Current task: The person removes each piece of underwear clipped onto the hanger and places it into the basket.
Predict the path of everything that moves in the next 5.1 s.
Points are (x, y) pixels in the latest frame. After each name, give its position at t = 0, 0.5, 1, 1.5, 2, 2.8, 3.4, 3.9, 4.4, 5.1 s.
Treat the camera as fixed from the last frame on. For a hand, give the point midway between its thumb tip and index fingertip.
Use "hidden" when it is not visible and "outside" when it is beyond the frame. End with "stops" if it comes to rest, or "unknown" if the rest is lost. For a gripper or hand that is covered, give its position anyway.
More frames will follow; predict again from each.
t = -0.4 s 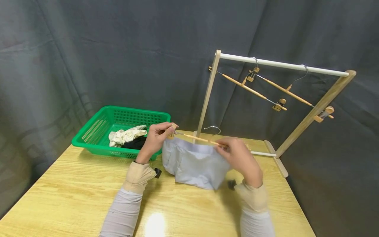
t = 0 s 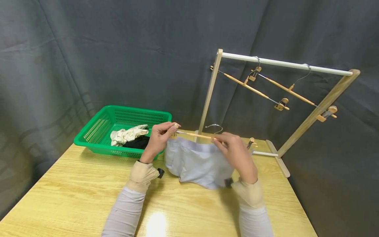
light blue underwear: (199, 163) (202, 171) (201, 170) (201, 172) (202, 171) (206, 171) (206, 170) (206, 170) (207, 176) (207, 176)
wooden clip hanger: (212, 138) (214, 136) (212, 137) (207, 139) (207, 139) (203, 135) (202, 134) (201, 134) (201, 134) (204, 137)
left hand: (180, 128) (179, 127) (179, 123) (197, 135) (197, 139) (192, 137) (192, 136) (191, 137) (191, 137) (194, 138)
right hand: (215, 141) (215, 140) (213, 140) (211, 142) (211, 141) (240, 133) (241, 137) (240, 137) (239, 138) (224, 138)

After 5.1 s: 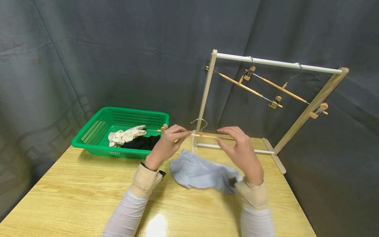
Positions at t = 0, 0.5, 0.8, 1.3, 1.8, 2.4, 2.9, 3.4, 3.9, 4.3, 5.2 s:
light blue underwear: (204, 174) (204, 174) (204, 174) (208, 175) (208, 176) (207, 183) (200, 181) (196, 181) (194, 184) (190, 184) (180, 166)
wooden clip hanger: (201, 136) (204, 138) (208, 138) (214, 135) (214, 136) (215, 135) (215, 136) (220, 136) (227, 137) (234, 139) (252, 144)
left hand: (191, 137) (195, 139) (200, 143) (203, 161) (197, 172) (200, 173) (197, 171) (196, 172) (195, 174) (198, 168) (187, 149)
right hand: (220, 137) (212, 141) (215, 141) (221, 139) (221, 139) (222, 140) (222, 139) (226, 140) (234, 141) (240, 142) (260, 149)

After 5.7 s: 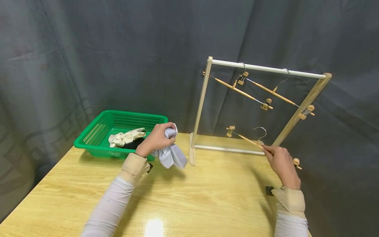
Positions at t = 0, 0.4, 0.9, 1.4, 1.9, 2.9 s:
light blue underwear: (169, 152) (163, 145) (154, 139) (147, 131) (137, 132) (132, 132)
wooden clip hanger: (259, 145) (269, 145) (279, 144) (292, 134) (298, 125) (302, 117)
left hand: (176, 136) (167, 128) (159, 121) (147, 115) (136, 116) (130, 116)
right hand: (267, 149) (277, 149) (286, 147) (299, 137) (306, 130) (311, 123)

